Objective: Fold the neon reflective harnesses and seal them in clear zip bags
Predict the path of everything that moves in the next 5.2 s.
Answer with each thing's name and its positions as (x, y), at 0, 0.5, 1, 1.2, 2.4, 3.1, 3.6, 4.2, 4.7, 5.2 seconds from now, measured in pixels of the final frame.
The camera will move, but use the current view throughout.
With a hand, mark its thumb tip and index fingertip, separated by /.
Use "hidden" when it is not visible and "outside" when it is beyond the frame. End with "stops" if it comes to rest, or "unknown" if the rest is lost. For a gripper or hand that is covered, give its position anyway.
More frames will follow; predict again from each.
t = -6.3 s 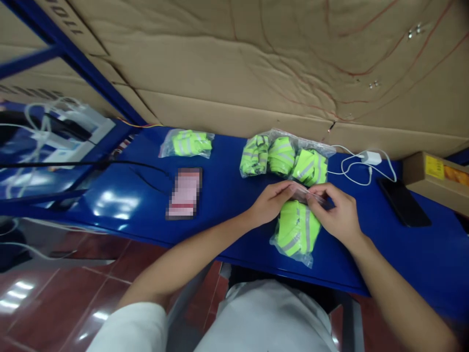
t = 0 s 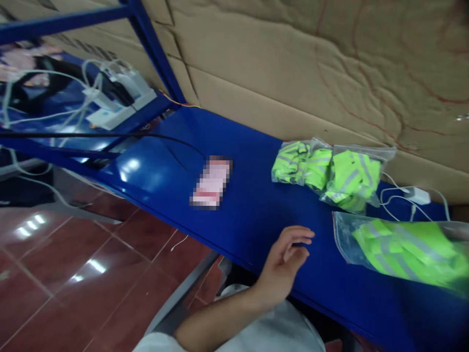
neon reflective harness: (290, 162) (290, 162) (290, 162) (301, 154) (278, 144) (293, 218) (301, 220) (294, 218) (294, 219) (300, 226)
clear zip bag: hidden hidden (418, 220) (380, 212) (279, 155) stops
clear zip bag: (291, 161) (291, 161) (291, 161) (302, 152) (277, 132) (302, 215) (312, 223) (303, 225) (302, 223) (302, 234)
left hand: (309, 248)/(313, 239) (313, 267)/(325, 269) (315, 227)/(325, 214) (310, 168)/(307, 141) (274, 147)/(273, 120) (303, 212)/(323, 211) (333, 238)/(333, 239) (335, 262)/(328, 263) (328, 258)/(330, 272) (324, 248)/(310, 263)

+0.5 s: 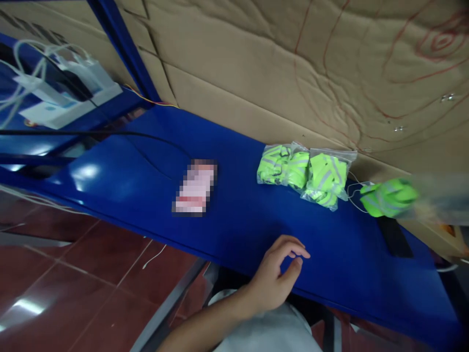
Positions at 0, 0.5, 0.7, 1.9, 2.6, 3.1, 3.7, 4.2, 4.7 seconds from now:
neon reflective harness: (273, 164) (273, 164) (284, 158) (264, 148) (280, 217) (287, 218) (281, 218) (281, 218) (288, 224)
clear zip bag: hidden (376, 210) (349, 206) (265, 158) stops
clear zip bag: (274, 163) (274, 163) (284, 156) (263, 138) (288, 214) (298, 220) (290, 223) (289, 221) (290, 231)
left hand: (302, 260)/(311, 260) (302, 223)/(310, 211) (293, 170)/(289, 146) (263, 152)/(261, 127) (290, 211)/(306, 209) (317, 231)/(317, 232) (319, 253)/(314, 255) (313, 250)/(316, 262) (312, 240)/(301, 255)

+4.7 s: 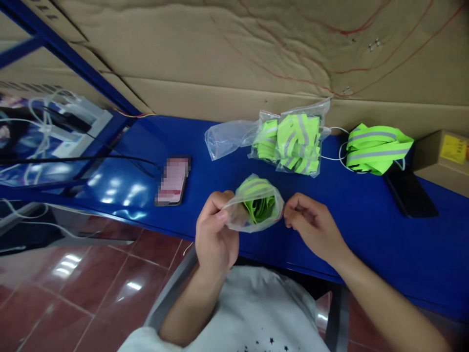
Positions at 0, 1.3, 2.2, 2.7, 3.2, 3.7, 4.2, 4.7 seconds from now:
neon reflective harness: (299, 141) (299, 141) (299, 141) (299, 141) (299, 141) (299, 141) (299, 141) (290, 165)
neon reflective harness: (256, 199) (349, 133) stops
clear zip bag: (300, 137) (300, 137) (300, 137) (300, 137) (300, 137) (300, 137) (300, 137) (295, 160)
clear zip bag: (229, 138) (229, 138) (240, 141) (236, 139) hidden hidden hidden hidden
clear zip bag: (254, 205) hidden (230, 137) (223, 130) (236, 145) (215, 133) (214, 137) (214, 137)
left hand: (229, 208)/(226, 224) (257, 217)/(261, 225) (228, 144)/(225, 123) (209, 130)/(210, 106) (239, 151)/(230, 126) (236, 130)/(231, 108) (266, 123)/(263, 109) (270, 187)/(293, 177)

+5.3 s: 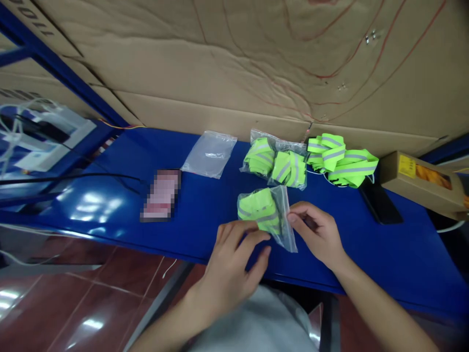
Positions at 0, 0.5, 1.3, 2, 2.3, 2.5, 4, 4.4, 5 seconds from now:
neon reflective harness: (259, 210) (256, 213) (256, 214) (257, 210) (258, 215) (259, 224) (316, 265) (305, 258) (277, 209)
clear zip bag: (267, 214) (262, 216) (262, 217) (263, 212) (261, 222) (244, 229) (304, 261) (299, 253) (335, 254)
left hand: (264, 246)/(271, 237) (281, 246)/(280, 248) (281, 245)/(282, 253) (272, 241)/(271, 252) (235, 223)/(235, 232) (218, 217)/(218, 230) (269, 273)/(269, 236) (283, 273)/(274, 243) (270, 213)/(265, 202)
right hand: (290, 218)/(287, 220) (279, 235)/(280, 238) (276, 241)/(281, 236) (283, 232)/(285, 239) (291, 222)/(289, 226) (288, 209)/(277, 202) unknown

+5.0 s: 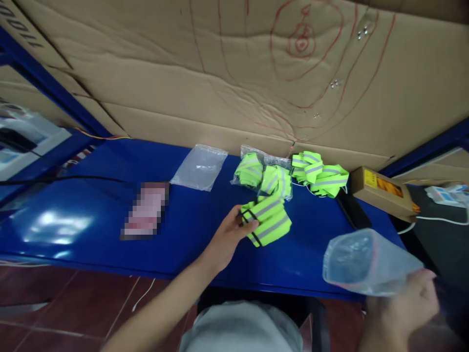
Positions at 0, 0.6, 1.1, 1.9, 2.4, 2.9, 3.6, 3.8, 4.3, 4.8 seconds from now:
neon reflective harness: (267, 220) (321, 204) stops
neon reflective harness: (249, 170) (249, 170) (249, 170) (249, 170) (249, 170) (249, 170) (244, 190) (252, 195) (243, 190) (240, 188)
neon harness in zip bag: (276, 182) (276, 182) (276, 182) (276, 182) (276, 182) (276, 182) (280, 200) stops
clear zip bag: (319, 258) (340, 257) (203, 143) (197, 182) (203, 164) (192, 164) (196, 167) stops
clear zip bag: (249, 167) (249, 167) (249, 167) (249, 167) (249, 167) (249, 167) (250, 192) (257, 197) (245, 190) (241, 190)
left hand: (262, 223)/(256, 213) (308, 253)/(303, 217) (191, 153)/(185, 147) (189, 157)/(203, 154) (229, 168)/(223, 155) (233, 163)/(229, 153) (233, 193)/(243, 180) (242, 200)/(256, 191) (271, 224)/(260, 221) (264, 218)/(261, 218)

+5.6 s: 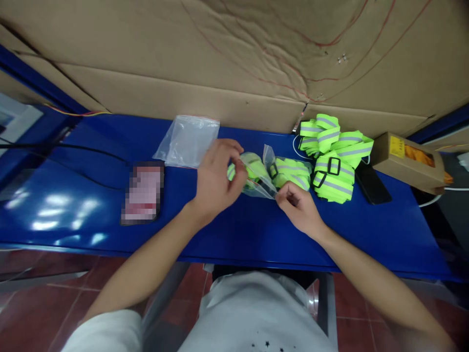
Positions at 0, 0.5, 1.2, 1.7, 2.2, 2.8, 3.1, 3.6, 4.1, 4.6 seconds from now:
neon reflective harness: (248, 172) (265, 180) (291, 186) (293, 178) (283, 143) stops
clear zip bag: (253, 177) (254, 178) (293, 182) (342, 160) (402, 167) (228, 235) (205, 150) (212, 149) (204, 137) (195, 122)
left hand: (245, 169)/(244, 170) (231, 145)/(227, 150) (260, 176)/(274, 170) (266, 183)/(271, 161) (279, 140)/(267, 129) (223, 196)/(218, 173) (190, 118)/(186, 103) (221, 152)/(228, 136) unknown
right hand: (275, 197)/(280, 204) (287, 192)/(292, 186) (325, 168)/(321, 170) (402, 138)/(387, 137) (464, 182)/(438, 194) (247, 272)/(226, 273) (235, 275)/(226, 270) (238, 269)/(231, 270) stops

